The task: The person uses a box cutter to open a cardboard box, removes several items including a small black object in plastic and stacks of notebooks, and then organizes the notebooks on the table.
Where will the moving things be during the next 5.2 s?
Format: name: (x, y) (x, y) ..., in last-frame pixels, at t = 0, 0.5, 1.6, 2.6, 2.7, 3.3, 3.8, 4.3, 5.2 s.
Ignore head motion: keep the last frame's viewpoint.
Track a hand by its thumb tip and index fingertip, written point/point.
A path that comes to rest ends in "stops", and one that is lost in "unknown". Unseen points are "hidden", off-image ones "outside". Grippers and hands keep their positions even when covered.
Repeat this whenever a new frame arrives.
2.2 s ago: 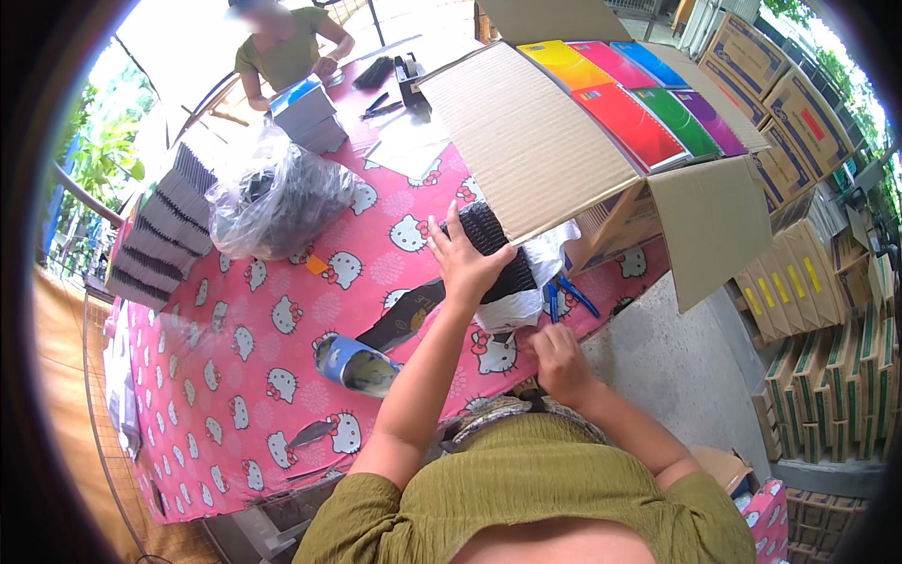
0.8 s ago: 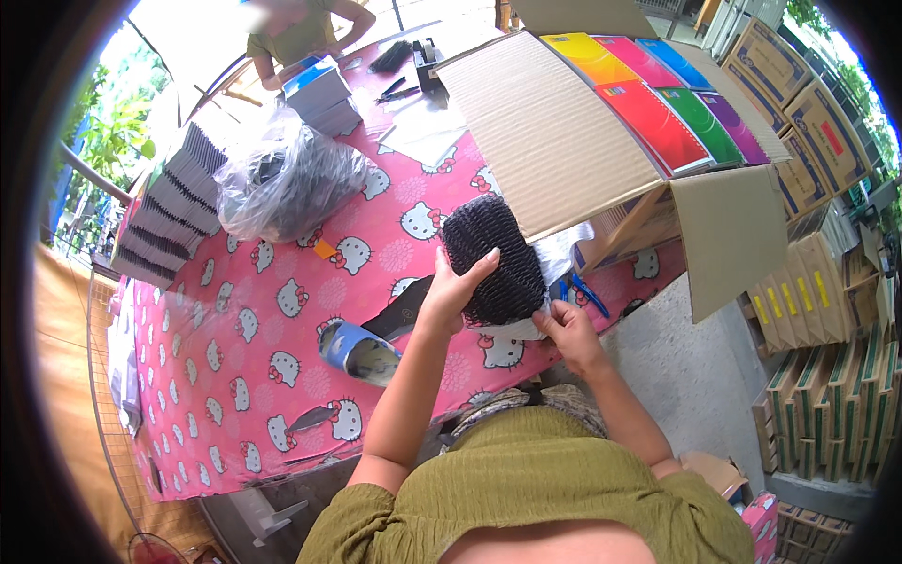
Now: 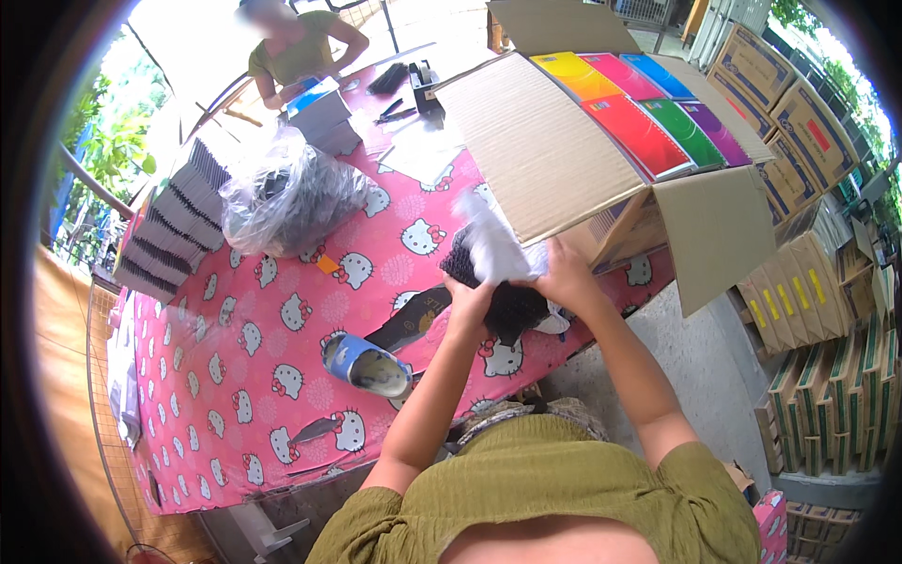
bundle of black spiral coils: (500, 293) (499, 275) (499, 272) (497, 266) (502, 268) (491, 279) (507, 300) (501, 282) (496, 266)
white paper wrapper: (500, 247) (501, 224) (510, 221) (532, 241) (543, 240) (513, 245) (496, 241) (527, 255) (533, 240)
left hand: (495, 263)/(451, 271) (508, 244)/(444, 266) (498, 262)/(452, 266) (494, 261)/(447, 260) (496, 251)/(451, 254) (492, 264)/(448, 269) (507, 268)/(444, 262) (509, 264)/(441, 254) (519, 256)/(449, 255)
right hand: (518, 272)/(547, 235) (538, 239)/(543, 238) (520, 264)/(543, 233) (549, 227)/(553, 220) (553, 226)/(555, 218) (530, 210)/(538, 195) (448, 233)/(466, 179) (464, 198)/(461, 190) (491, 177)/(498, 170)

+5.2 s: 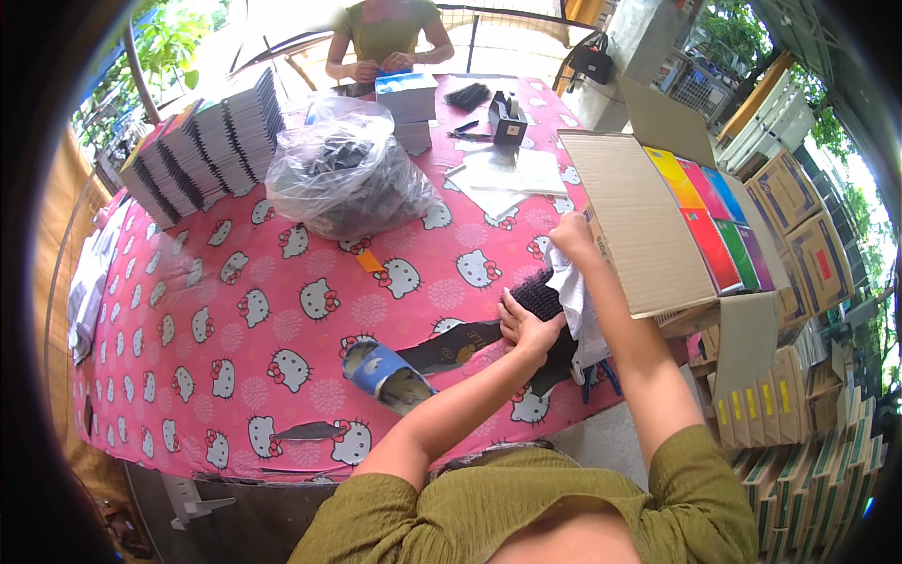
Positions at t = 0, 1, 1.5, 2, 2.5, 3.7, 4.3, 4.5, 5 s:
bundle of black spiral coils: (545, 319) (558, 323) (565, 316) (556, 330) (561, 356) (550, 351) (558, 354) (563, 353) (559, 345)
white paper wrapper: (576, 303) (591, 299) (584, 290) (580, 290) (567, 301) (539, 298) (563, 291) (561, 292) (581, 279)
left hand: (570, 317)/(502, 292) (566, 314)/(497, 289) (579, 315)/(504, 294) (581, 321)/(508, 293) (553, 305)/(506, 285) (535, 318)/(457, 299) (551, 320)/(487, 286) (547, 320)/(490, 285) (516, 330)/(468, 301)
right hand: (559, 233)/(566, 228) (569, 266)/(606, 230) (612, 312)/(612, 314) (570, 374)/(601, 369) (600, 370)/(603, 378) (575, 291)/(569, 291) (599, 275)/(611, 252) (601, 278)/(616, 255) (631, 249)/(643, 231)

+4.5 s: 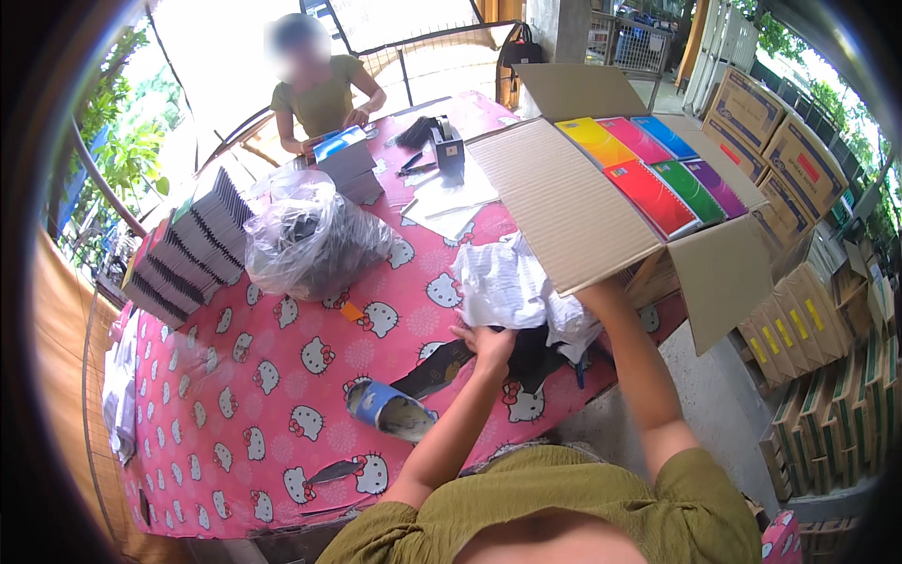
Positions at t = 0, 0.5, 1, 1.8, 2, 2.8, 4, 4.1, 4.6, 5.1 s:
bundle of black spiral coils: (526, 347) (519, 341) (523, 328) (532, 328) (536, 329) (521, 333) stops
white paper wrapper: (521, 289) (536, 271) (534, 242) (532, 229) (539, 222) (547, 222) (469, 172) (462, 216) (560, 363) (681, 401)
left hand: (521, 320)/(461, 303) (494, 337)/(445, 324) (485, 335)/(445, 321) (564, 292)/(558, 280) (559, 288)/(557, 277) (562, 282)/(567, 270) (493, 345)/(447, 330) (492, 362)/(448, 348) (507, 358)/(466, 269) (659, 464)/(671, 435)
right hand: (555, 263)/(564, 236) (575, 225)/(581, 204) (555, 180)/(553, 177) (543, 178)/(543, 171) (550, 177)/(550, 167) (545, 179)/(554, 171) (542, 138)/(541, 120) (543, 183)/(538, 164) (544, 363)/(534, 338) (647, 485)/(710, 398)

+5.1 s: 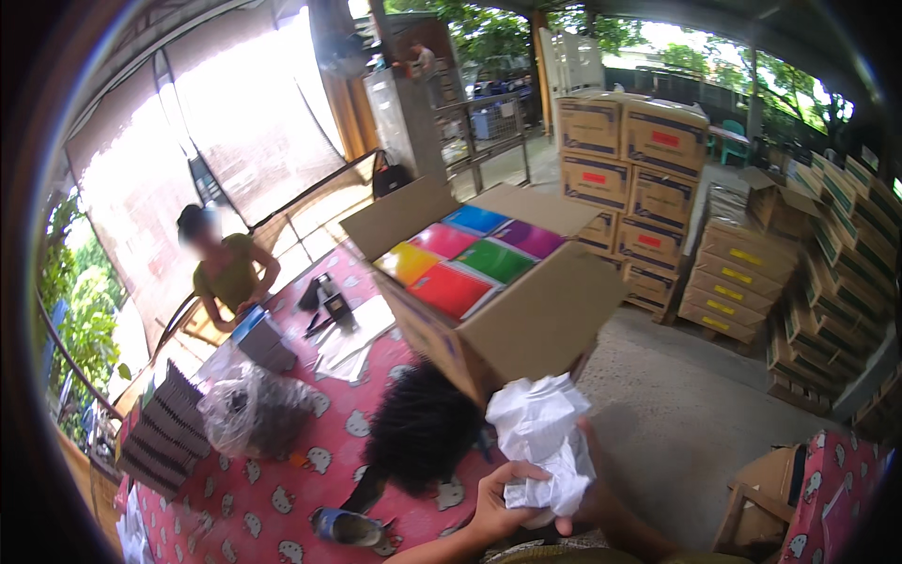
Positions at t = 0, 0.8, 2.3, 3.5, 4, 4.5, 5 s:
white paper wrapper: (543, 444) (754, 370) (566, 225) (414, 204) hidden hidden hidden
left hand: (545, 505)/(542, 477) (764, 391)/(753, 357) (575, 218)/(569, 219) (450, 217)/(445, 228) (500, 228)/(503, 240) (589, 238)/(594, 251) (669, 272)/(671, 287)
right hand: (547, 526)/(587, 427) (757, 365)/(755, 361) (551, 224)/(550, 226) (421, 206)/(420, 195) (508, 264)/(505, 275) (474, 186)/(471, 187) (522, 283)/(511, 266)

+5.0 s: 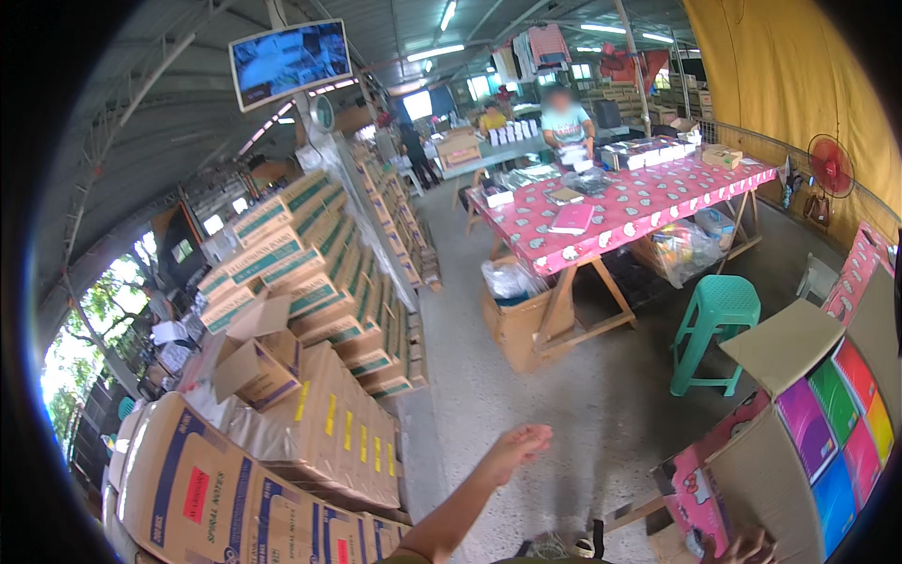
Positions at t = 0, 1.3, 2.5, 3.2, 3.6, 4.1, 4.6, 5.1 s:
open cardboard box of notebooks: (817, 451) (818, 358) (841, 407) (817, 486) (816, 485) (808, 492) (804, 494) (817, 426)
stack of red notebooks: (855, 372) (855, 372) (855, 372) (855, 372) (851, 398) (845, 404) (841, 406) (846, 398)
left hand: (543, 433)/(548, 430) (773, 304)/(785, 298) (769, 467)/(806, 435) (876, 299)/(879, 312) (866, 387)/(873, 378) (850, 404)/(844, 415) (847, 407)/(838, 416) (851, 400)/(845, 412)
right hand: (716, 539)/(754, 522) (772, 345)/(802, 349) (773, 366)/(801, 361) (738, 460)/(755, 473) (733, 450)/(747, 461) (732, 440)/(741, 461) (727, 434)/(739, 454) (791, 419)/(822, 453)

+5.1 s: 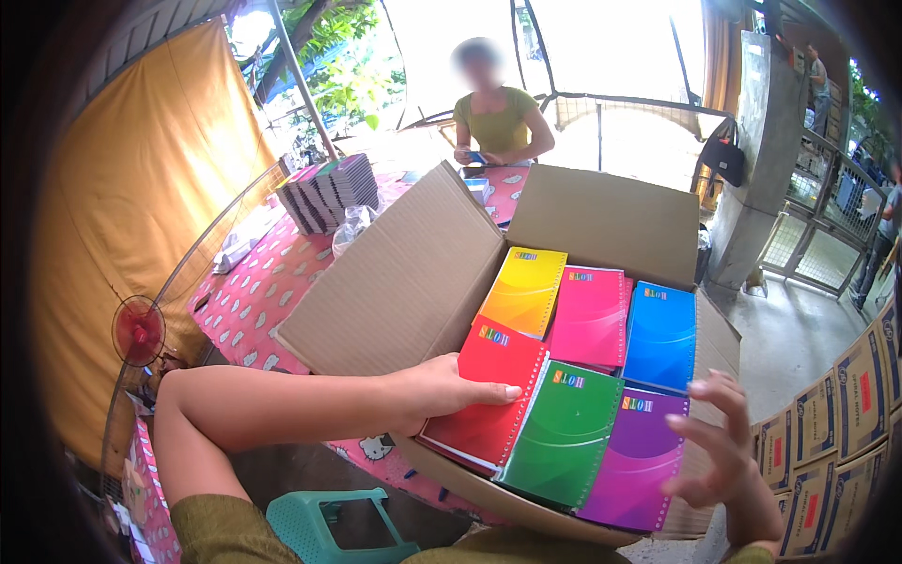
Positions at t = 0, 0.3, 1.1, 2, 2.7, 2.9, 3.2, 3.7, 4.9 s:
stack of red notebooks: (486, 395) (485, 392) (535, 353) (590, 331) (586, 297) (599, 292) (602, 291) (604, 282) (605, 284)
single red notebook: hidden hidden hidden (474, 361) (462, 382) (480, 399) stops
left hand: (524, 393)/(513, 389) (517, 391)/(507, 384) (580, 356)/(577, 325) (480, 325)/(499, 323) (456, 347)/(450, 349) (476, 375)/(459, 370) (502, 405)/(486, 397) (509, 402)/(503, 391) (505, 405)/(502, 402)
right hand: (654, 503)/(676, 420) (609, 451)/(616, 383) (614, 323)/(553, 273) (615, 284)/(558, 280) (608, 259)/(581, 256) (629, 250)/(597, 245) (629, 248)/(597, 246) (633, 244)/(602, 238) (631, 245)/(603, 239)

